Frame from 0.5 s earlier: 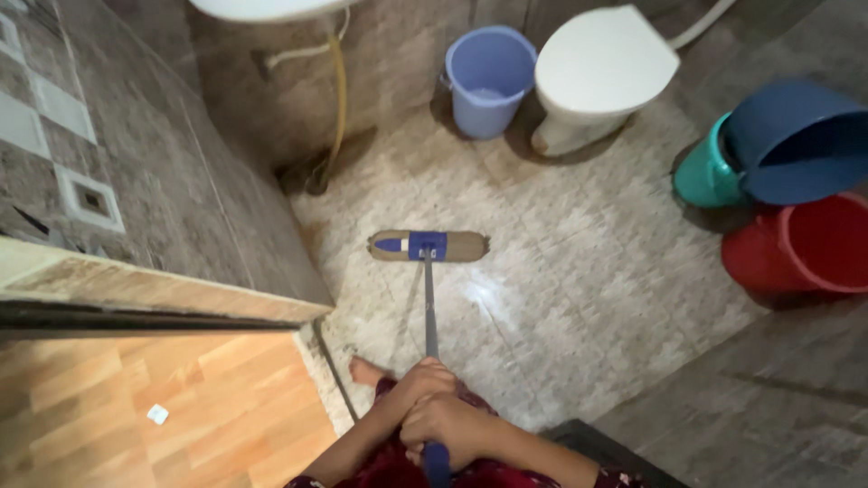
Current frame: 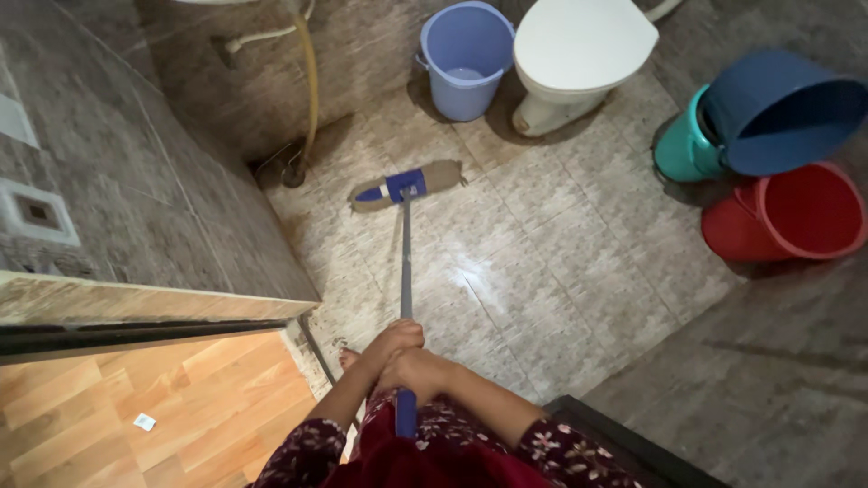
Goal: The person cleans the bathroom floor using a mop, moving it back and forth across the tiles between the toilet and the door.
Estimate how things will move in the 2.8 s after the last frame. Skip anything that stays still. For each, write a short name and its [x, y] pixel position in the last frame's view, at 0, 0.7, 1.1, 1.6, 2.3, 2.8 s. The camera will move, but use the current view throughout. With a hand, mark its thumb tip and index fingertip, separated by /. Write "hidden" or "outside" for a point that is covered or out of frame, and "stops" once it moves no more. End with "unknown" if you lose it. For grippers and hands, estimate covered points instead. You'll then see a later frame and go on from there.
sponge mop with blue and brown head and grey handle: [406, 190] [400, 228] [387, 195] [416, 236] [396, 220] [362, 281]
left hand: [415, 355]/[412, 351] [442, 386]/[441, 383] [426, 356]/[425, 356] [435, 391]/[439, 389] [400, 372]/[394, 369] [341, 438]/[344, 427]
right hand: [399, 407]/[392, 400] [408, 443]/[426, 434] [406, 413]/[408, 403] [403, 451]/[417, 440] [365, 426]/[377, 416] [296, 479]/[289, 474]

